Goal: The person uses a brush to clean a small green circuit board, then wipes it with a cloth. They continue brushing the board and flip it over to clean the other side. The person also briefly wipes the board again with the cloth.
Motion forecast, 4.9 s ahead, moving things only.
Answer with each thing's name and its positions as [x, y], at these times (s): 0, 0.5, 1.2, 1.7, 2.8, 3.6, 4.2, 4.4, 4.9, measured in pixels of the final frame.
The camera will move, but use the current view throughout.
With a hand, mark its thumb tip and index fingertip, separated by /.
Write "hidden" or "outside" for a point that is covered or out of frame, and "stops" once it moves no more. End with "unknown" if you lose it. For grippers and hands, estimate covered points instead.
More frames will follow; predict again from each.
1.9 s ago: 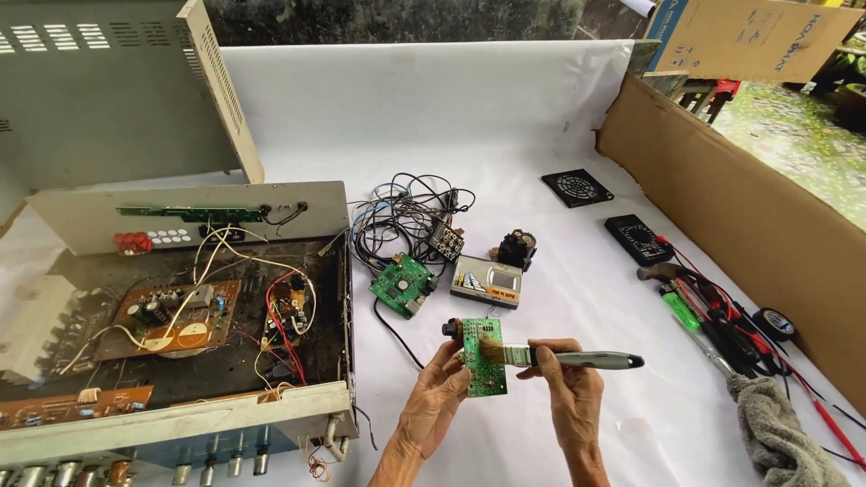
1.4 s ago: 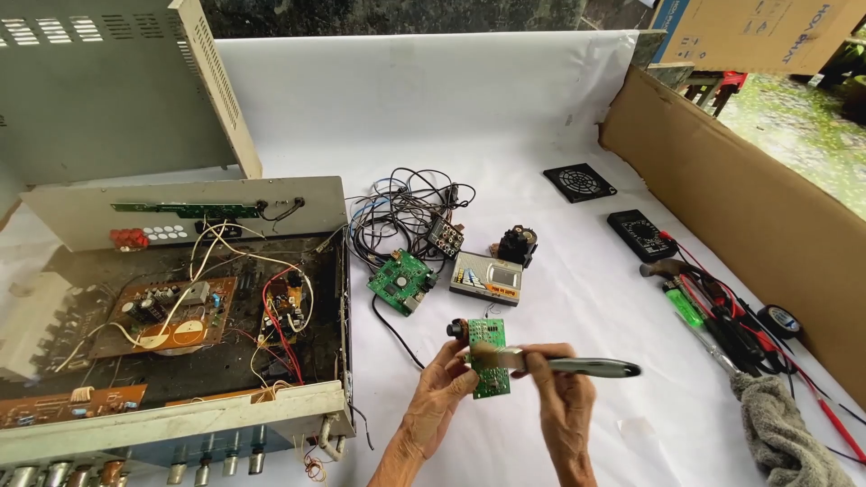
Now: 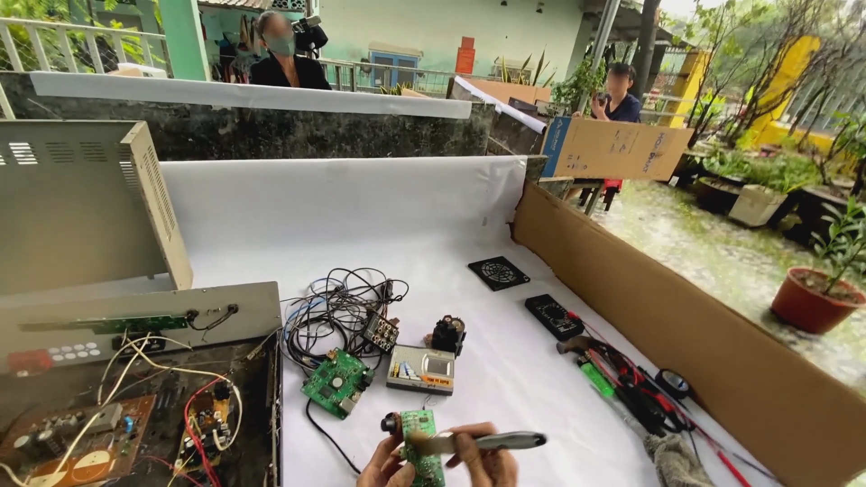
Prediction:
small green and brown circuit board with black knob: [421, 448] [423, 452] [432, 462] [431, 459] hidden [424, 432] [432, 456] stops
paintbrush with grey handle: [478, 442] [489, 442] [491, 446] [505, 442] hidden hidden outside stops
left hand: [413, 454]/[408, 426] [414, 462]/[415, 429] [427, 472]/[431, 439] [428, 472]/[426, 435] unknown
right hand: [463, 432]/[454, 431] [472, 433]/[464, 430] [472, 442]/[467, 427] [492, 432]/[482, 426] [450, 463]/[465, 424] [432, 444]/[442, 430] [458, 432]/[459, 430] [462, 430]/[461, 432] [465, 427]/[463, 443]

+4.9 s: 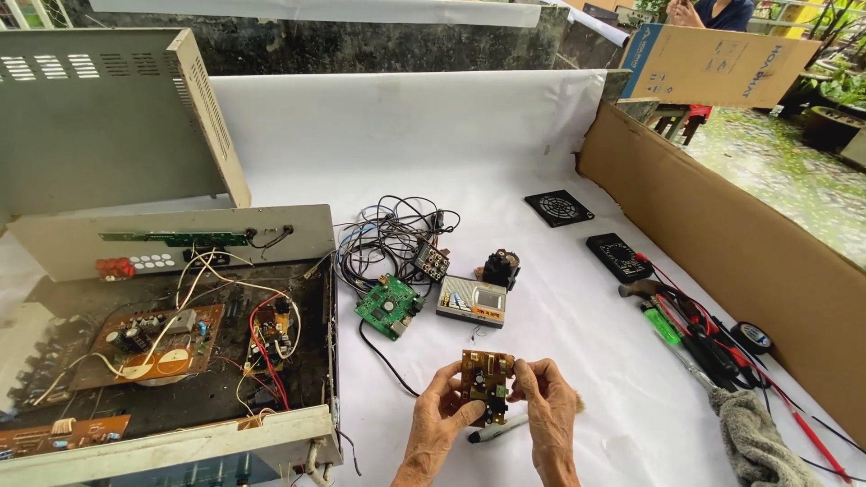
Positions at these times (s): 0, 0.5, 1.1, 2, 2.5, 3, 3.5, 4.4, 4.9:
small green and brown circuit board with black knob: [486, 387] [483, 386] [483, 386] [483, 384] [461, 372] [457, 369] [459, 372] stops
paintbrush with grey handle: [514, 422] [514, 422] [514, 422] [514, 422] [514, 422] [521, 433] [527, 403] [488, 384] [496, 388]
left hand: [483, 401]/[469, 362] [479, 395]/[466, 362] [478, 394]/[468, 361] [481, 400]/[464, 361] [464, 388]/[441, 354] [462, 384]/[438, 354] [464, 385]/[442, 355] [466, 386]/[445, 367] [467, 382]/[442, 367]
right hand: [520, 363]/[517, 377] [522, 362]/[517, 367] [516, 366]/[515, 361] [523, 364]/[514, 366] [499, 405]/[497, 390] [523, 424]/[517, 407] [521, 414]/[522, 396] [491, 385]/[491, 385] [510, 379]/[503, 392]

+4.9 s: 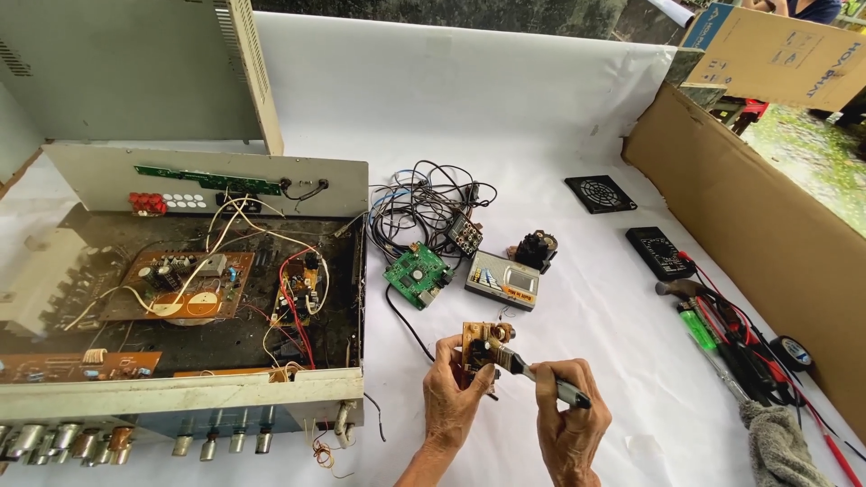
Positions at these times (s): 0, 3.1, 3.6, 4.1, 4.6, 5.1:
small green and brown circuit board with black knob: [482, 353] [484, 356] [496, 365] [495, 363] [502, 370] [502, 369]
paintbrush with grey handle: [533, 375] [570, 369] [577, 365] [565, 364] [578, 367] [578, 367]
left hand: [496, 362]/[470, 344] [480, 366]/[478, 343] [481, 358]/[494, 345] stops
right hand: [546, 366]/[537, 379] [553, 361]/[550, 352] [592, 362]/[578, 353] [556, 362]/[556, 350] [590, 359]/[570, 359] [581, 360]/[564, 358]

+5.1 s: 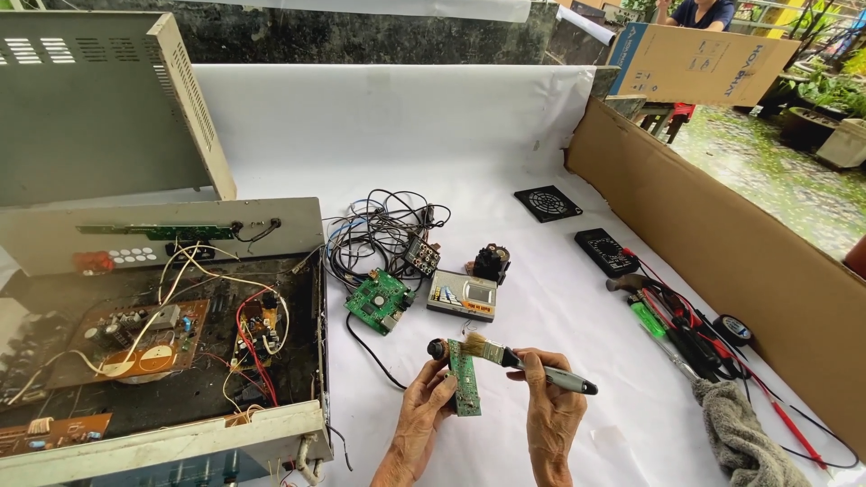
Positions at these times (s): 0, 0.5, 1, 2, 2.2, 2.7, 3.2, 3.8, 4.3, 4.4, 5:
paintbrush with grey handle: [526, 364] [525, 365] [522, 367] [527, 372] [527, 374] [523, 372] [521, 377] [520, 378] [520, 381] stops
right hand: [531, 357]/[516, 357] [532, 357]/[517, 358] [529, 358]/[516, 360] [508, 359]/[503, 351] [504, 360]/[504, 353] [501, 356]/[497, 348] [498, 358]/[496, 353] [497, 358]/[494, 354] [495, 359]/[492, 357] [496, 359]/[492, 359] [497, 361]/[493, 369]

